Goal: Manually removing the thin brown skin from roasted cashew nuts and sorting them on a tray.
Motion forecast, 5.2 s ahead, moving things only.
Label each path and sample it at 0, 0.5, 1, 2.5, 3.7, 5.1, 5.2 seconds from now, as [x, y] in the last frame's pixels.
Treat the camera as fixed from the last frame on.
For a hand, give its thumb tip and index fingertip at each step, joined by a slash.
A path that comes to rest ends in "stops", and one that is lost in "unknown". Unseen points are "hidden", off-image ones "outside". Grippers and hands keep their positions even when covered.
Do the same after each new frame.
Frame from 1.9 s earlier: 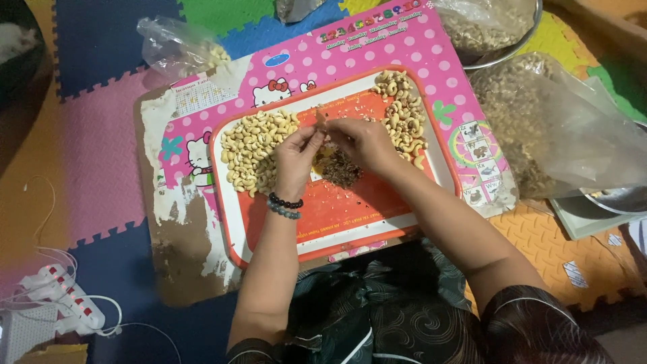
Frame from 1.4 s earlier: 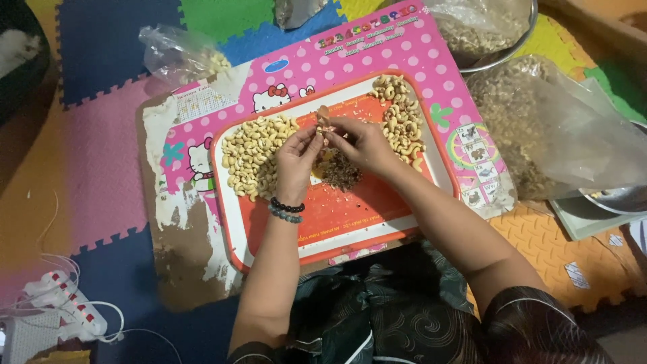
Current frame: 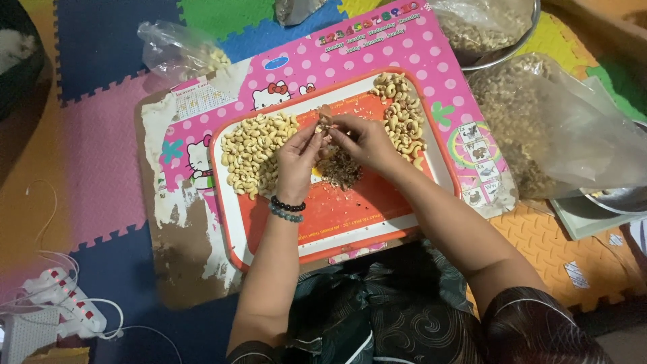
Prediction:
small dark peeling knife: [327, 125] [327, 128] [327, 132] [363, 114] [327, 127] stops
right hand: [330, 133]/[325, 122] [330, 133]/[325, 125] [331, 140]/[324, 132] [365, 131]/[357, 102] [330, 135]/[324, 123] stops

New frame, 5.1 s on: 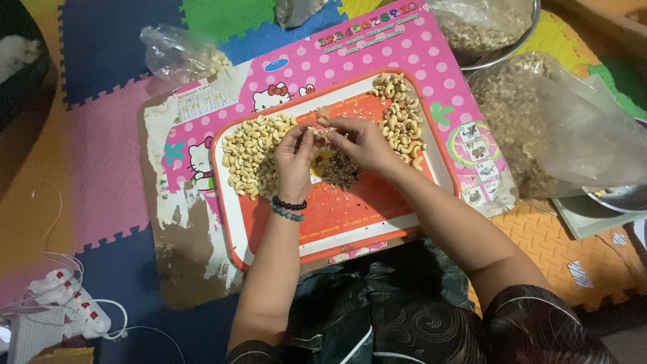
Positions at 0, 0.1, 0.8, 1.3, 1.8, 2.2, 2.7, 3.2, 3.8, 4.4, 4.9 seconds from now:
small dark peeling knife: [327, 127] [324, 128] [323, 134] [332, 124] [325, 131] [328, 130] [325, 133] [331, 132] [331, 130] [322, 124] [379, 93]
cashew nut: [316, 130] [316, 130] [314, 132] [315, 131] [315, 132] [317, 132] [316, 133] [319, 133] [316, 130] [313, 130] [265, 123]
left hand: [308, 132]/[311, 124] [308, 133]/[310, 124] [310, 131]/[312, 125] [310, 131]/[310, 123] [309, 131]/[311, 122] [311, 132]/[311, 122] [311, 132]/[312, 122] [319, 132]/[317, 121] [310, 130]/[310, 125] [307, 132]/[309, 121] [273, 127]/[266, 113]
right hand: [326, 135]/[322, 124] [325, 138]/[320, 128] [328, 139]/[319, 131] [329, 132]/[324, 121] [324, 137]/[317, 129] [327, 136]/[320, 124] [326, 139]/[319, 130] [327, 137]/[321, 126] [324, 138]/[321, 123] [332, 130]/[327, 120] [376, 103]/[377, 74]

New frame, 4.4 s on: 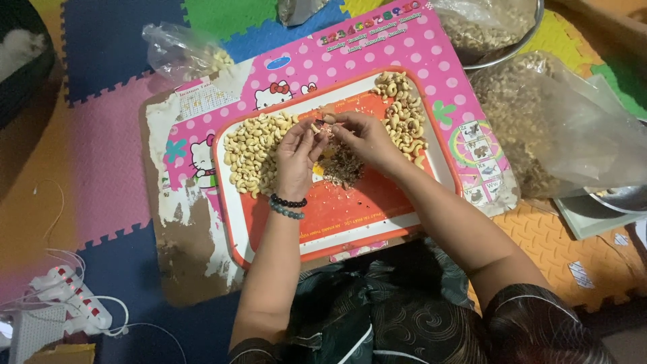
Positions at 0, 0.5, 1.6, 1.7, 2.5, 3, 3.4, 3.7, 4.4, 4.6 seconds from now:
small dark peeling knife: [323, 122] [381, 92] [334, 124] [334, 120] [362, 108] [366, 121] [357, 124] [341, 120] [342, 119] [344, 115]
cashew nut: [314, 128] [267, 122] hidden hidden hidden hidden hidden hidden hidden hidden
left hand: [308, 131]/[310, 119] [275, 125]/[267, 111] [327, 134]/[323, 127] [325, 133]/[323, 127] [328, 140]/[328, 132] [341, 149]/[345, 137] [339, 144]/[340, 133] [335, 137]/[332, 123] [324, 133]/[325, 127] [321, 132]/[323, 127]
right hand: [334, 128]/[329, 118] [377, 102]/[379, 72] [335, 135]/[325, 102] [332, 134]/[326, 99] [351, 118]/[354, 76] [368, 135]/[356, 103] [362, 139]/[350, 108] [328, 131]/[334, 88] [327, 129]/[336, 83] [334, 122]/[342, 82]

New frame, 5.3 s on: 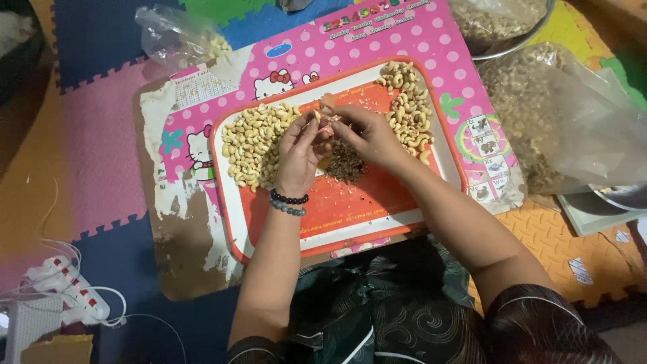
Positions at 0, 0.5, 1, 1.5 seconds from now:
small dark peeling knife: [332, 118] [403, 72] [377, 106] [341, 113]
left hand: [314, 120]/[316, 115] [286, 118]/[277, 106] [329, 130]/[326, 117] [330, 136]/[332, 122]
right hand: [333, 123]/[325, 110] [397, 76]/[399, 49] [381, 119]/[373, 83] [342, 134]/[336, 90]

